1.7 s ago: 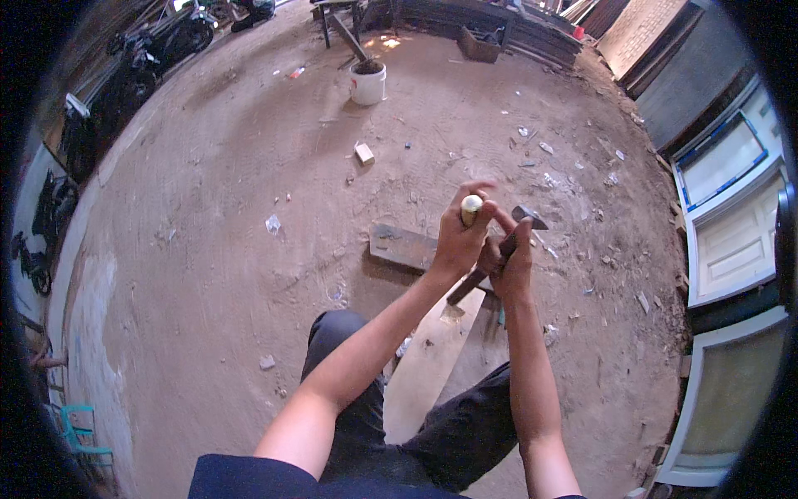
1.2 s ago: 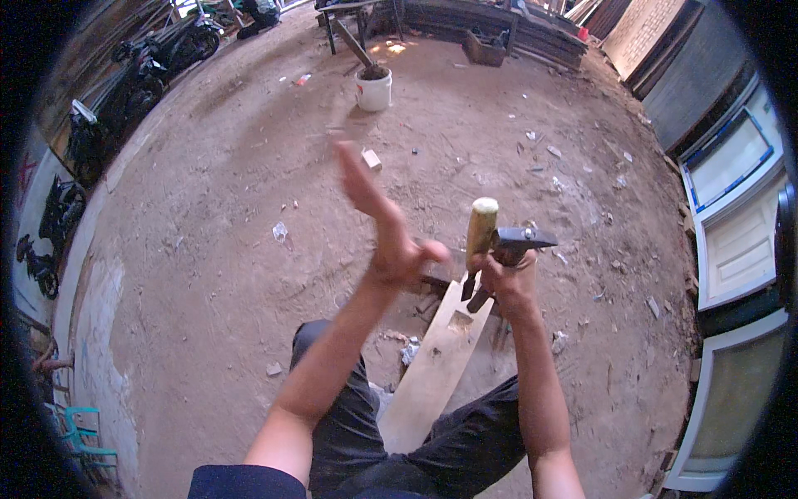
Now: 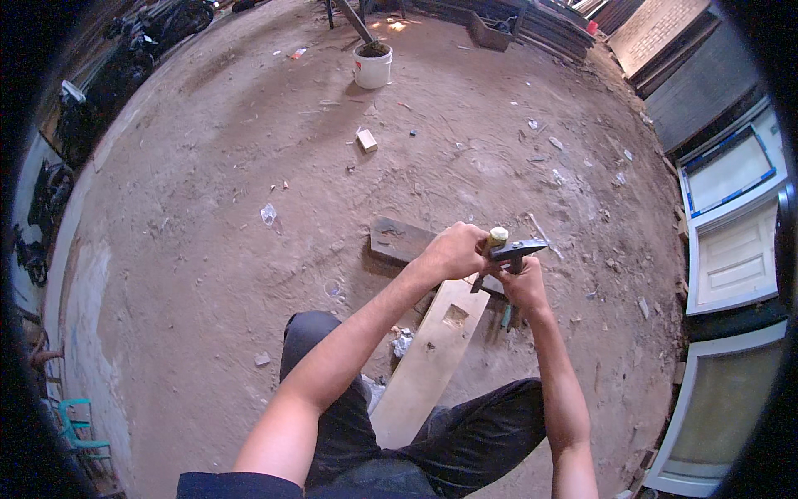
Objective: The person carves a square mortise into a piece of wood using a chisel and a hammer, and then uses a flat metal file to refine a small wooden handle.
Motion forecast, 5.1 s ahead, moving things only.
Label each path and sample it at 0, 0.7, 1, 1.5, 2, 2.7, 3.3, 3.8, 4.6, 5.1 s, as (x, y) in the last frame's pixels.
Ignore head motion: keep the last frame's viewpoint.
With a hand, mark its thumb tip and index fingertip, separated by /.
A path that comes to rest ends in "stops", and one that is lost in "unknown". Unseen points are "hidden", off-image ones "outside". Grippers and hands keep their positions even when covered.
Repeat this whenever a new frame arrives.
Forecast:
chisel with yellow-green handle: (491, 252) (507, 249) (519, 245) (505, 233) (486, 226) (459, 240) (469, 246) (467, 239) (497, 235) (506, 258)
hammer with wooden handle: (516, 259) (551, 267) (568, 280) (541, 255) (547, 261) (543, 260) (551, 270) (559, 261) (539, 266) (545, 283)
left hand: (490, 260)/(491, 249) (508, 248)/(503, 241) (516, 248)/(515, 241) (502, 236)/(504, 227) (498, 231)/(503, 219) (492, 246)/(483, 242) (487, 255)/(482, 248) (486, 251)/(479, 243) (527, 266)/(524, 249) (539, 296)/(541, 272)
right hand: (492, 264)/(491, 262) (539, 264)/(543, 259) (550, 262)/(555, 254) (524, 250)/(527, 244) (526, 249)/(528, 242) (531, 248)/(524, 251) (534, 247)/(531, 254) (536, 249)/(536, 248) (557, 243)/(521, 265) (564, 269)/(539, 259)

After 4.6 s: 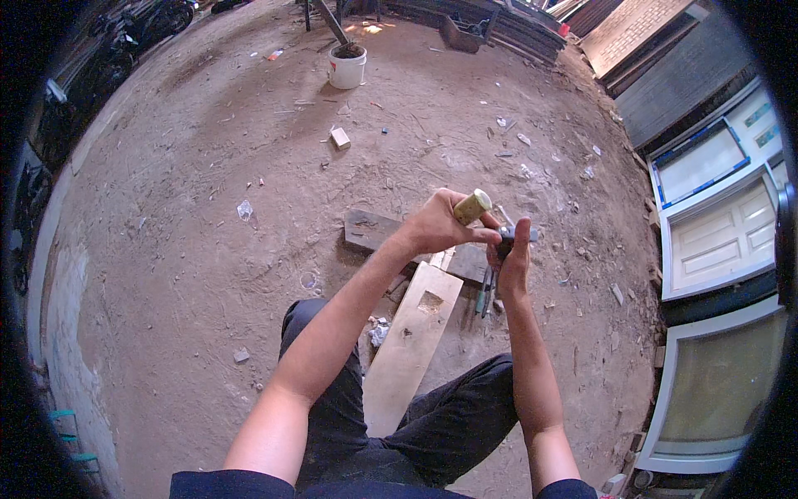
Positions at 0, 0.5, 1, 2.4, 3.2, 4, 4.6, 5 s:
chisel with yellow-green handle: (466, 212) (476, 231) (481, 253) (480, 249) (481, 256) (493, 245) (480, 252) (478, 252)
hammer with wooden handle: (509, 242) (516, 258) (520, 262) (519, 254) (514, 261) (523, 254) (513, 252) (514, 245)
left hand: (497, 239)/(493, 225) (509, 264)/(510, 244) (517, 246)/(526, 247) (523, 240)/(515, 249) (523, 248)/(519, 232) (519, 247)/(499, 207) (499, 417)/(487, 391) (500, 336)/(492, 310)
right hand: (524, 218)/(491, 242) (532, 242)/(508, 236) (531, 244)/(511, 237) (536, 229)/(508, 221) (531, 230)/(499, 228) (543, 227)/(507, 227) (549, 220)/(516, 220) (535, 219)/(506, 220)

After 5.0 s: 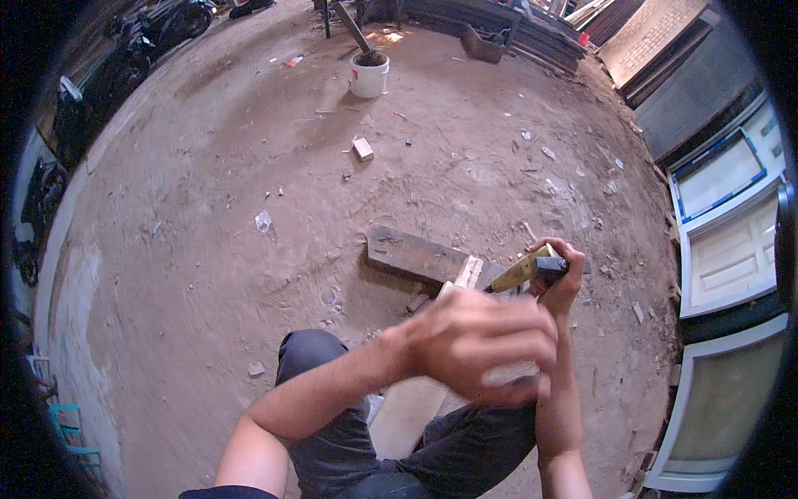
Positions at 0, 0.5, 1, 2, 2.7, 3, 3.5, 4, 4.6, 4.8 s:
chisel with yellow-green handle: (510, 278) (504, 286) (496, 288) (483, 282) (475, 244) stops
hammer with wooden handle: (547, 272) (536, 285) (530, 278) (524, 273) (546, 275) (545, 273) (542, 276) (548, 263) (543, 260) (541, 259)
left hand: (541, 380)/(535, 355) (479, 316)/(485, 271) (490, 307)/(481, 289) (470, 293)/(476, 279) (474, 253)/(482, 244) (478, 248)/(482, 240) (478, 252)/(482, 243) (476, 253)/(479, 244) (470, 253)/(472, 245) (471, 256)/(473, 247)
right hand: (570, 245)/(539, 245) (559, 256)/(534, 251) (545, 251)/(517, 257) (531, 244)/(506, 261) (571, 245)/(537, 252) (567, 242)/(539, 253) (553, 246)/(535, 264) (565, 231)/(546, 256) (541, 235)/(531, 256) (539, 235)/(532, 252)

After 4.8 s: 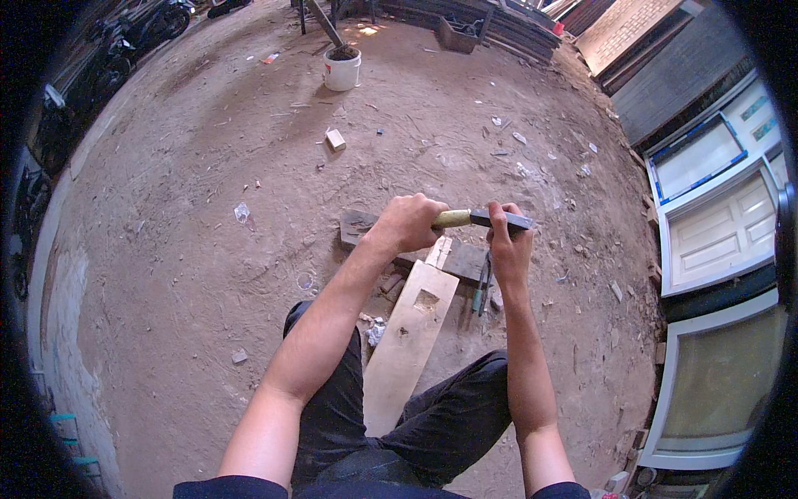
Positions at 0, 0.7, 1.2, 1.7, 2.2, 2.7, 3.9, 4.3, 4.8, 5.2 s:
hammer with wooden handle: (499, 227) (494, 229) (519, 255) (509, 255) (504, 258) (509, 264) stops
right hand: (494, 204)/(490, 222) (477, 206)/(480, 208) (523, 204)/(510, 198) (505, 222)/(503, 226) (498, 233)/(495, 228) (501, 232)/(481, 219) (533, 218)/(513, 205) (540, 215)/(520, 205) (542, 216)/(522, 210) (540, 215)/(517, 212)

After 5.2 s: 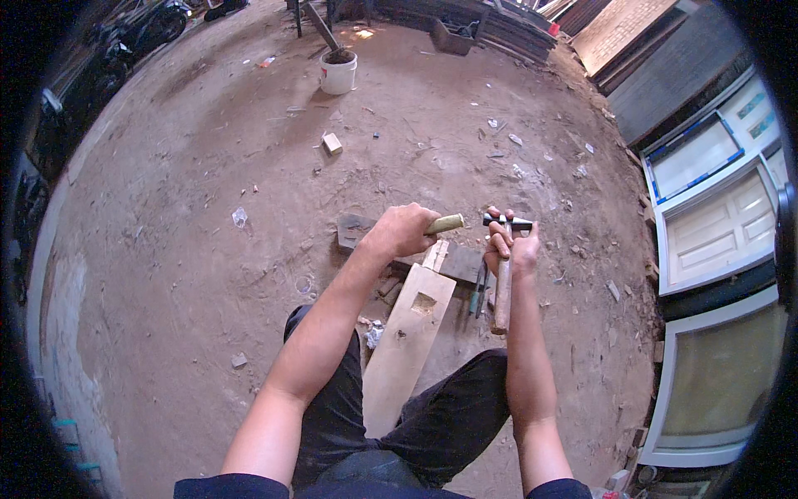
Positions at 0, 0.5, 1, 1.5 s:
hammer with wooden handle: (504, 268) (499, 269) (493, 274) (482, 286)
right hand: (535, 218)/(512, 215) (548, 215)/(522, 210) (519, 206)/(493, 220) (446, 256)/(460, 245)

